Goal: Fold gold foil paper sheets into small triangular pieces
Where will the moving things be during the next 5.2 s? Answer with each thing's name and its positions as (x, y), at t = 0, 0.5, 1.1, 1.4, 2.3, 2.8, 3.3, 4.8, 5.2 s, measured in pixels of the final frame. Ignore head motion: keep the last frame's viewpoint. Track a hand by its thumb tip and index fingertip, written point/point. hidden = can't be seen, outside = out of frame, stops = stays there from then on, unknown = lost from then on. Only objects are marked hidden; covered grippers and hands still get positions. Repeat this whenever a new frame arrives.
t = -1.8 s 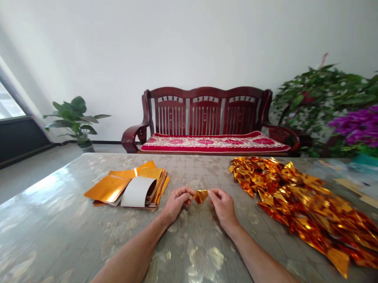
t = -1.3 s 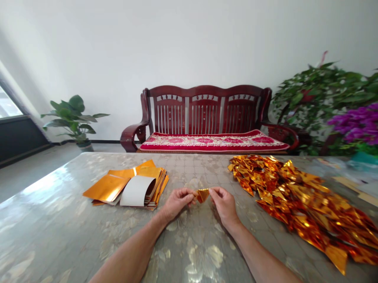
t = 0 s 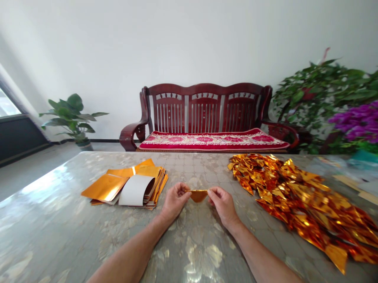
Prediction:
folded gold foil piece: (198, 195) (199, 196) (201, 203) (201, 204) (198, 194) (199, 194) (199, 194) (200, 195) (198, 200)
left hand: (192, 193)/(189, 191) (198, 198)/(191, 190) (200, 196)/(196, 197) (200, 196)/(195, 198) (193, 189)/(187, 191) (193, 192)/(187, 193) (193, 191)/(186, 192) (193, 195)/(193, 192) (190, 198)/(195, 196)
right hand: (208, 189)/(208, 194) (198, 197)/(197, 199) (202, 196)/(201, 201) (202, 196)/(201, 202) (208, 191)/(208, 187) (212, 191)/(206, 187) (210, 190)/(206, 188) (210, 191)/(207, 191) (207, 198)/(203, 197)

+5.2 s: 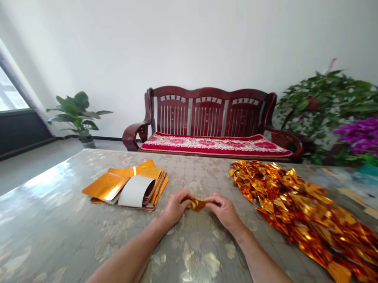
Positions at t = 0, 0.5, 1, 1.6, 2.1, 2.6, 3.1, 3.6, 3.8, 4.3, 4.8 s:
left hand: (189, 203)/(194, 201) (190, 205)/(193, 205) (189, 206)/(189, 204) (189, 204)/(189, 208) (192, 206)/(193, 210) (193, 207)/(196, 209) (195, 209)/(198, 211) (195, 206)/(197, 207) (194, 207)/(197, 208) (193, 205)/(197, 209) (195, 207)/(198, 211)
right hand: (207, 203)/(203, 202) (205, 208)/(202, 208) (207, 206)/(204, 208) (206, 209)/(201, 211) (206, 207)/(202, 210) (205, 207)/(200, 210) (204, 207)/(198, 208) (205, 207)/(198, 209) (204, 207)/(197, 209) (203, 209)/(196, 210) (202, 208)/(199, 213)

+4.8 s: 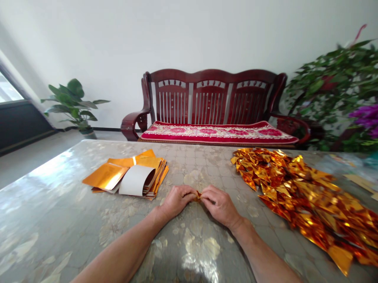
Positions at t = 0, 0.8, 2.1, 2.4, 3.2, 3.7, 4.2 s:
left hand: (196, 195)/(198, 199) (194, 193)/(197, 186) (194, 192)/(196, 195) (195, 193)/(196, 197) (196, 196)/(197, 201) (194, 197)/(195, 203) (195, 195)/(194, 200)
right hand: (203, 196)/(200, 201) (204, 194)/(200, 196) (205, 194)/(198, 192) (205, 194)/(198, 192) (204, 194)/(199, 196) stops

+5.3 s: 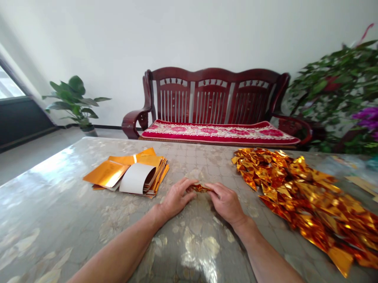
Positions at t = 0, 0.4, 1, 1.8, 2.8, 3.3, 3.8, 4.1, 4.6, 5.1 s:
left hand: (193, 193)/(198, 183) (192, 190)/(198, 189) (192, 191)/(196, 194) (195, 192)/(198, 194) (194, 191)/(197, 193) (195, 193)/(195, 199) (194, 194)/(195, 200) (193, 189)/(195, 194) (194, 191)/(198, 190) (198, 192)/(200, 196)
right hand: (212, 190)/(204, 186) (212, 192)/(206, 189) (210, 193)/(203, 193) (210, 193)/(203, 194) (208, 193)/(200, 193) (207, 194)/(199, 195) (205, 194)/(198, 196) (206, 194)/(203, 193) stops

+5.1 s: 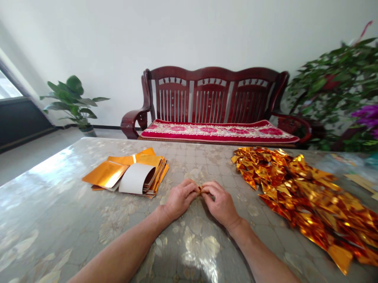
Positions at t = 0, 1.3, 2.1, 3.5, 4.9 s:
left hand: (197, 192)/(199, 195) (195, 191)/(199, 194) (194, 189)/(199, 189) (187, 186)/(194, 183) (192, 184)/(195, 188)
right hand: (205, 193)/(201, 194) (208, 188)/(205, 191) (207, 189)/(201, 191) (213, 185)/(205, 180) (210, 186)/(207, 190)

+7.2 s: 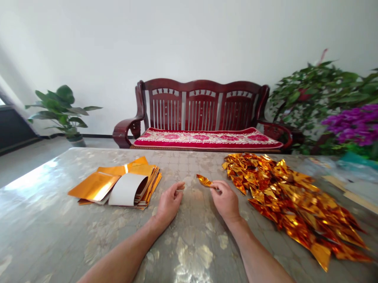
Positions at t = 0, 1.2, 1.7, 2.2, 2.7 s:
left hand: (180, 193)/(184, 185) (180, 194)/(187, 192) (155, 176)/(160, 173) (133, 188)/(134, 180) (133, 184)/(133, 185)
right hand: (213, 187)/(210, 187) (235, 185)/(226, 182) (217, 195)/(209, 196) stops

